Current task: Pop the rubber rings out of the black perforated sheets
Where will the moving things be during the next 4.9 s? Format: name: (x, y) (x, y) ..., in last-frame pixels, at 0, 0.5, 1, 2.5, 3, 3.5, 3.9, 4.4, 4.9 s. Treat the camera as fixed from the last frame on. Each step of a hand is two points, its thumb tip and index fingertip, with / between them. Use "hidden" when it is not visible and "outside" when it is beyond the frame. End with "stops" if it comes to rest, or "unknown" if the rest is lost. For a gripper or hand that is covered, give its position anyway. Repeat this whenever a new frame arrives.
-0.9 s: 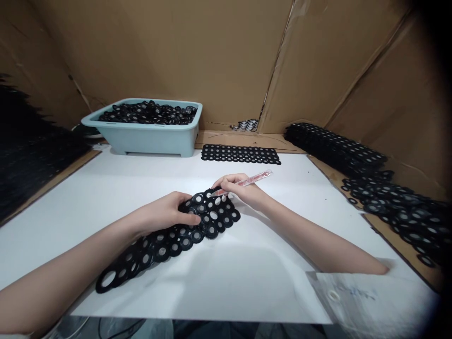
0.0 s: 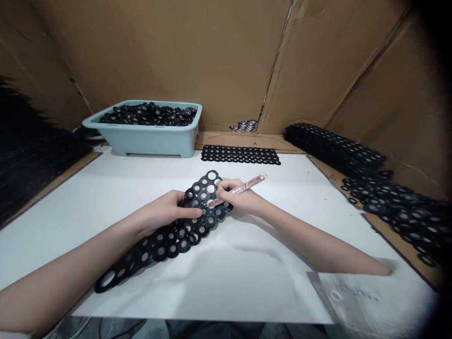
black perforated rubber sheet: (173, 237) (173, 241) (170, 240) (168, 244) (166, 243) (167, 246) (169, 247) (168, 250) (166, 247)
pink tweezers: (239, 189) (235, 204) (241, 188) (233, 200) (244, 185) (238, 210) (239, 200) (233, 220) (242, 187)
left hand: (205, 211)/(202, 213) (204, 206)/(201, 209) (200, 202)/(203, 199) (199, 206)/(202, 198) (196, 206)/(201, 193) (203, 202)/(201, 200) (203, 204)/(201, 203) (206, 204)/(200, 204) (210, 210)/(211, 193)
right hand: (217, 194)/(223, 201) (214, 198)/(220, 204) (216, 187)/(221, 197) (213, 197)/(219, 204) (219, 189)/(227, 194) (214, 199)/(221, 205) (215, 198)/(221, 203) (213, 199)/(214, 204) (219, 185)/(227, 195)

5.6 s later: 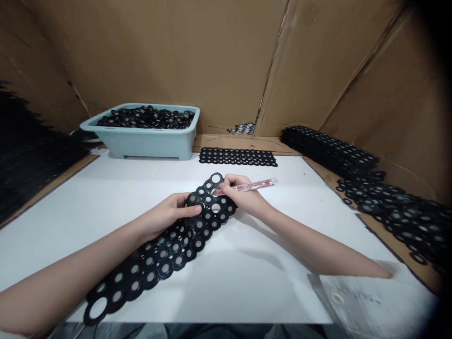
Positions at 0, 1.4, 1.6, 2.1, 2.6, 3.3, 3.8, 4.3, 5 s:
pink tweezers: (244, 187) (241, 190) (243, 187) (240, 198) (233, 213) (244, 190) (243, 192) (243, 195) (238, 197)
left hand: (205, 206)/(209, 208) (201, 197)/(209, 201) (203, 200)/(202, 200) (202, 197)/(200, 203) (203, 201)/(205, 206) (199, 196)/(200, 193) (199, 195)/(197, 203) (199, 195)/(199, 201) (203, 198)/(202, 202)
right hand: (223, 186)/(229, 192) (218, 191)/(222, 200) (218, 184)/(223, 195) (215, 188)/(221, 199) (210, 196)/(214, 202) (219, 183)/(226, 192) (217, 184)/(223, 196) (216, 185)/(225, 197) (214, 189)/(219, 198)

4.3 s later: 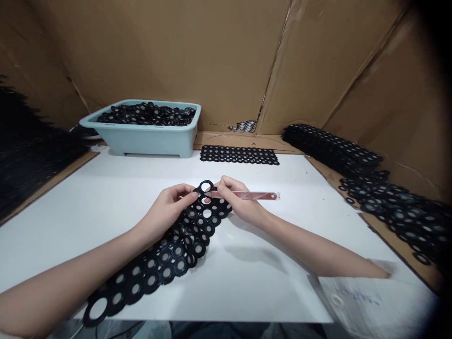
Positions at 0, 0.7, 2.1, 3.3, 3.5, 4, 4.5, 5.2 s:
black perforated rubber sheet: (165, 252) (167, 255) (164, 255) (166, 259) stops
pink tweezers: (245, 195) (240, 196) (244, 197) (241, 193) (241, 196) (233, 215) (247, 192) (228, 212)
left hand: (201, 194)/(200, 200) (204, 198)/(203, 202) (202, 193)/(199, 192) (200, 203)/(199, 196) (200, 202)/(199, 195) (201, 204)/(197, 196) (198, 197)/(196, 199) (199, 193)/(194, 202)
right hand: (218, 184)/(227, 196) (215, 188)/(221, 197) (217, 186)/(221, 197) (217, 191)/(225, 199) (217, 193)/(223, 200) (210, 201)/(218, 209) (223, 183)/(225, 194) (225, 204)/(216, 191)

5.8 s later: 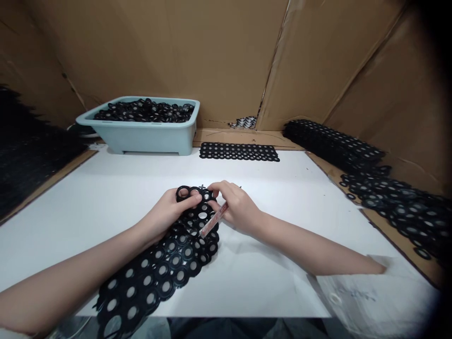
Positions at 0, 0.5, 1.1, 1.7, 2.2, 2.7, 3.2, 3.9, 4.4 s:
black perforated rubber sheet: (165, 260) (189, 228) (173, 248) (164, 258) (163, 258) (163, 260) (162, 264) (170, 261) (170, 261)
pink tweezers: (218, 217) (354, 137) (388, 155) (235, 195) (242, 197) (238, 198) (230, 209) (239, 197) (236, 201)
left hand: (203, 196)/(201, 202) (197, 192)/(197, 193) (204, 192)/(199, 185) (201, 194)/(198, 186) (204, 199)/(202, 197) (203, 196)/(201, 201) (202, 197)/(201, 201) (199, 192)/(196, 199) (198, 191)/(200, 196)
right hand: (213, 201)/(208, 194) (351, 122)/(335, 136) (414, 138)/(359, 151) (222, 187)/(227, 193) (228, 189)/(233, 197) (225, 191)/(230, 198) (218, 201)/(217, 204) (228, 187)/(231, 199) (221, 192)/(220, 200)

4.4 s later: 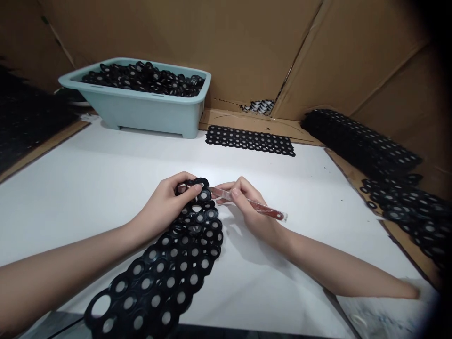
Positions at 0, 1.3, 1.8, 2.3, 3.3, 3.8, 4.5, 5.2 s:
black perforated rubber sheet: (167, 266) (167, 213) (190, 210) (188, 230) (189, 221) stops
pink tweezers: (249, 202) (248, 177) stops
small black rubber rings: hidden hidden hidden hidden (140, 130) (182, 173) (161, 154) (140, 133)
left hand: (204, 184)/(205, 190) (186, 130)/(186, 134) (130, 71)/(141, 97) (197, 185)/(190, 189) (143, 133)/(146, 153) (182, 170)/(180, 183) (181, 175)/(176, 183) (151, 141)/(157, 156)
right hand: (232, 189)/(228, 198) (211, 153)/(206, 142) (197, 150)/(200, 167) (182, 201)/(189, 186) (195, 179)/(191, 184) (200, 175)/(193, 169) (191, 186)/(198, 173) (197, 188)/(200, 177)

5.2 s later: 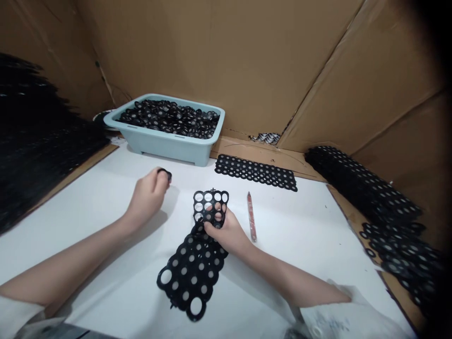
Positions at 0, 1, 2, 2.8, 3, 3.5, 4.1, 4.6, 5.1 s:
black perforated rubber sheet: (198, 254) (199, 252) (199, 254) (198, 253) (198, 252) (201, 248) (203, 246) (201, 250) (200, 249)
small black rubber rings: (165, 174) (194, 208) (198, 212) (196, 213) (194, 211) (178, 198) (178, 210) hidden hidden
left hand: (174, 181)/(176, 192) (199, 208)/(200, 217) (200, 212)/(204, 217) (203, 215)/(204, 218) (200, 212)/(202, 216) (188, 201)/(188, 199) (190, 202)/(193, 205) (198, 204)/(194, 213) (195, 211)/(201, 214)
right hand: (207, 223)/(210, 212) (214, 207)/(210, 212) (211, 212)/(213, 210) (213, 213)/(212, 211) (216, 211)/(214, 209) (223, 208)/(224, 206) (224, 204)/(225, 201) (219, 205)/(220, 202) (224, 200)/(224, 197)

